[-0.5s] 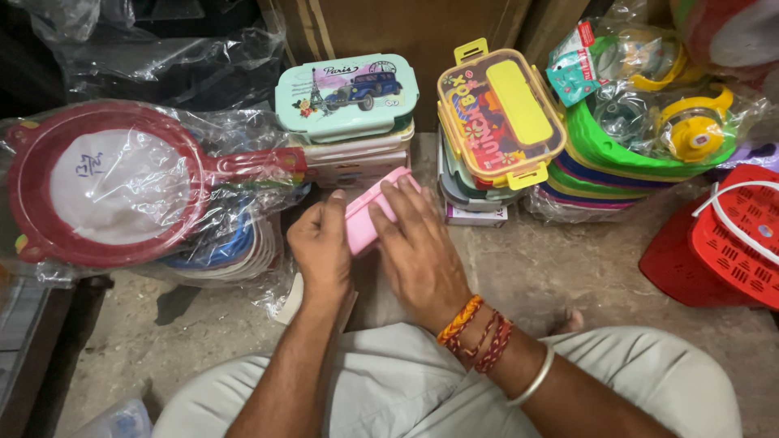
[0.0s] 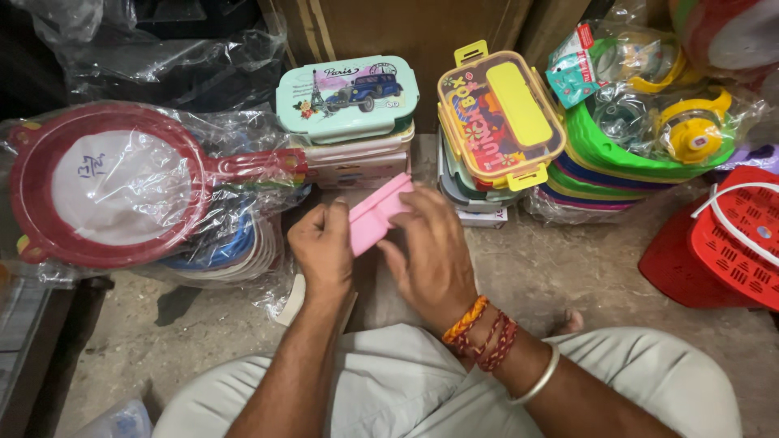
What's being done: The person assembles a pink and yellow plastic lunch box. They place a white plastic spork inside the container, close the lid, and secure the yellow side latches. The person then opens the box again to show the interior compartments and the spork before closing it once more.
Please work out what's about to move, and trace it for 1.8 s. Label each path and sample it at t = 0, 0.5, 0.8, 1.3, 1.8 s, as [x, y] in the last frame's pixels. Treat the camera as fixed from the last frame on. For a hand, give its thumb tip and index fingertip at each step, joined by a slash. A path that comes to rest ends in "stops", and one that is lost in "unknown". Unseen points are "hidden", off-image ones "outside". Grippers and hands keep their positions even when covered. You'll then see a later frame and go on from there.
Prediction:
pink plastic lunch box: [380, 213] [375, 216] [371, 207] [384, 220] [397, 204]
left hand: [339, 202]/[336, 237] [332, 210]/[343, 224] [321, 208]/[328, 225] [331, 194]/[338, 219] [339, 199]/[348, 224]
right hand: [384, 244]/[391, 215] [388, 244]/[411, 173] [367, 271]/[359, 215] [416, 237]/[406, 185] [391, 245]/[373, 198]

